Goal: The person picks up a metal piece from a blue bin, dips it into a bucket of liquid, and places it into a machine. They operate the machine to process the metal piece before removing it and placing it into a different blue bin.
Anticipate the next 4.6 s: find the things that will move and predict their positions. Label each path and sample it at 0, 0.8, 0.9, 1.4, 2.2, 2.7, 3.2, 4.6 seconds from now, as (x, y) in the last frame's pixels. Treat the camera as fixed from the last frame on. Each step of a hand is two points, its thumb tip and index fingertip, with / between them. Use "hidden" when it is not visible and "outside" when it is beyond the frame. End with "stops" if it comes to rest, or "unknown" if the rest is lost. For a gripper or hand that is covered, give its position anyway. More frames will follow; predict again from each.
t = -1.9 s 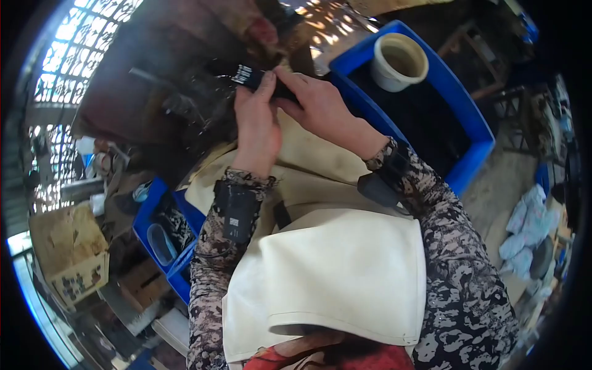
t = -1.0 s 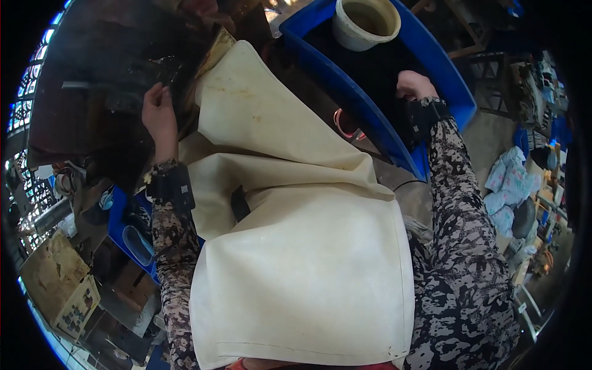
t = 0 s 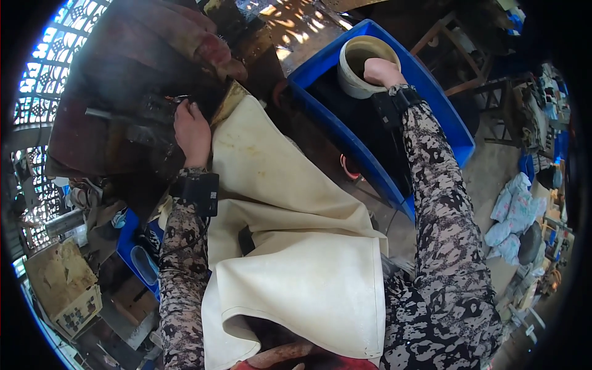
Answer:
bunch of dark metal strips: (365, 86) (364, 89) (362, 88) (361, 100) (346, 161) (343, 160) hidden hidden
metal lever handle of the machine clamp: (107, 116) (107, 116) (107, 116) (107, 116) (107, 116) (107, 116) (107, 116) (136, 66)
right hand: (371, 75)/(369, 75) (364, 102)/(372, 94) (362, 101)/(370, 93) (360, 113)/(365, 104) (351, 172)/(352, 163) (350, 171)/(350, 163) (356, 163)/(357, 158) (130, 72)/(137, 62)

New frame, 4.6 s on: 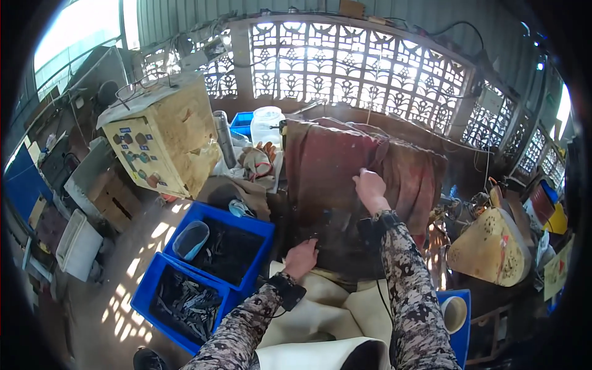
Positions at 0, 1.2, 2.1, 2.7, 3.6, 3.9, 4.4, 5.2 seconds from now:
dark metal strip: hidden hidden hidden hidden (352, 240) (359, 257) (371, 256) (340, 251)
metal lever handle of the machine clamp: (368, 188) (366, 189) (369, 187) (371, 209) (349, 301) stops
left hand: (317, 251)/(316, 241) (317, 253)/(314, 245) (318, 252)/(312, 245) (313, 251)/(310, 237) (324, 256)/(322, 257) (337, 282)/(333, 282) (201, 304)/(200, 304) (272, 257)/(267, 252)
right hand: (354, 178)/(362, 178) (356, 179)/(363, 181) (357, 176)/(366, 170) (360, 197)/(367, 196) (355, 296)/(357, 290) (354, 252)/(349, 251) (375, 259)/(372, 259) (331, 260)/(332, 255)

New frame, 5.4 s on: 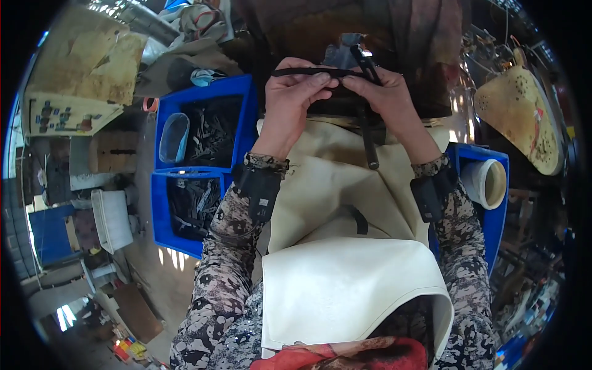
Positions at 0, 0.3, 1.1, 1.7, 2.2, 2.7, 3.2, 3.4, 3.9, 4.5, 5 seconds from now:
dark metal strip: (367, 67) (385, 71) (440, 116) (480, 169) (466, 179) (452, 189) hidden hidden hidden hidden hidden
dark metal strip: (316, 71) (350, 77) (339, 77) (331, 80) hidden hidden hidden hidden hidden hidden hidden
metal lever handle of the machine clamp: (369, 145) (369, 145) (369, 145) (369, 145) (366, 141) (346, 41) (292, 0) outside outside outside outside
left hand: (319, 75)/(315, 66) (328, 84)/(331, 78) (315, 80)/(325, 77) (306, 83)/(315, 80) (334, 149)/(354, 141) (325, 35)/(322, 23) outside outside outside outside (275, 69)/(273, 62)
right hand: (348, 81)/(345, 76) (370, 79)/(368, 77) (438, 118)/(436, 111) (483, 174)/(484, 174) (470, 184)/(469, 183) (451, 196)/(452, 195) (435, 206)/(434, 202) (433, 208)/(432, 204) (436, 207)/(435, 203) (450, 168)/(449, 168) (396, 65)/(398, 67)

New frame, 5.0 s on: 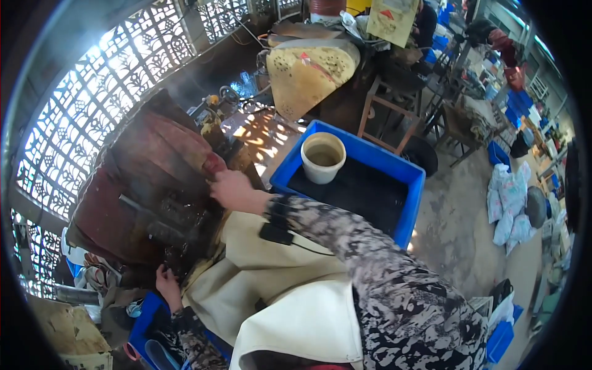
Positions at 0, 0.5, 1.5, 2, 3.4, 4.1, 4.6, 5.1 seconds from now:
left hand: (166, 270)/(161, 265) (180, 269)/(178, 268) (180, 270)/(179, 270) (177, 264)/(176, 264) (228, 360)/(227, 360) (165, 310)/(150, 307) (184, 263)/(182, 253) (183, 262)/(183, 254)
right hand: (217, 197)/(221, 195) (207, 218)/(217, 213) (213, 217)/(219, 211) (212, 206)/(219, 200) (217, 199)/(221, 193) (214, 202)/(218, 198) (218, 207)/(223, 204) (216, 208)/(221, 205)

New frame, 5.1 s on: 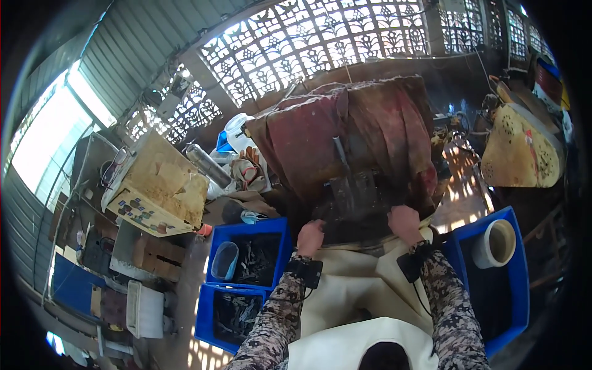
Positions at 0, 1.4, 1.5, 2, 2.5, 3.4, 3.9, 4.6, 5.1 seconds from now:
right hand: (388, 215)/(393, 217) (384, 215)/(389, 218) (384, 215)/(389, 218) (385, 216)/(389, 217) (385, 215)/(390, 217) (351, 171)/(358, 169) (324, 141)/(333, 140) stops

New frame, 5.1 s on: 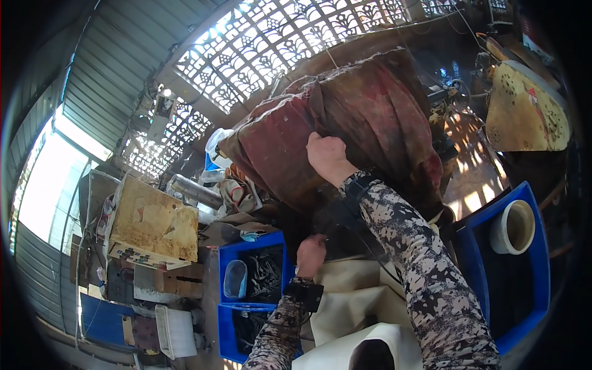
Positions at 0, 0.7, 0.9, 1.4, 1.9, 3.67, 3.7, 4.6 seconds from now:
metal lever handle of the machine clamp: (324, 154) (324, 154) (326, 153) (331, 152) (336, 149) (361, 242) (364, 249) (374, 266)
left hand: (321, 241)/(325, 238) (320, 241)/(325, 238) (321, 241)/(326, 238) (323, 242)/(327, 238) (325, 243)/(329, 238) (302, 228)/(302, 215) (305, 227)/(306, 214) (333, 230)/(334, 231)
right hand: (309, 145)/(318, 144) (308, 146)/(317, 145) (309, 146)/(319, 144) (314, 146)/(322, 144) (314, 145)/(325, 142) (346, 241)/(353, 233) (351, 249)/(357, 242) (366, 241)/(377, 240)

